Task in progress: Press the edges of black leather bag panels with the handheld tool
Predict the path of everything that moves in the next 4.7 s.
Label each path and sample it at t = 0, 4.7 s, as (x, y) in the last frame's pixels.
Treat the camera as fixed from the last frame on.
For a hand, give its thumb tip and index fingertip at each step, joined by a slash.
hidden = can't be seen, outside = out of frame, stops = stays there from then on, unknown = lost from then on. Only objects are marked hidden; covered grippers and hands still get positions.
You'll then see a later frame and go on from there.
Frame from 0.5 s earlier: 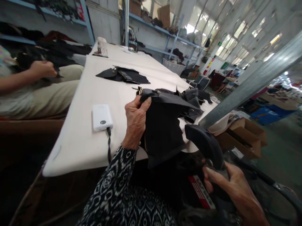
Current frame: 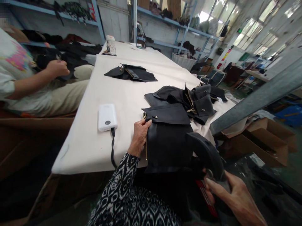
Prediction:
black leather bag panel with zipper: (168, 136) (172, 129)
black handheld pressing tool: (209, 158) (204, 126)
left hand: (153, 122)/(152, 120) (154, 114)/(155, 119)
right hand: (204, 177)/(205, 179) (199, 125)/(200, 128)

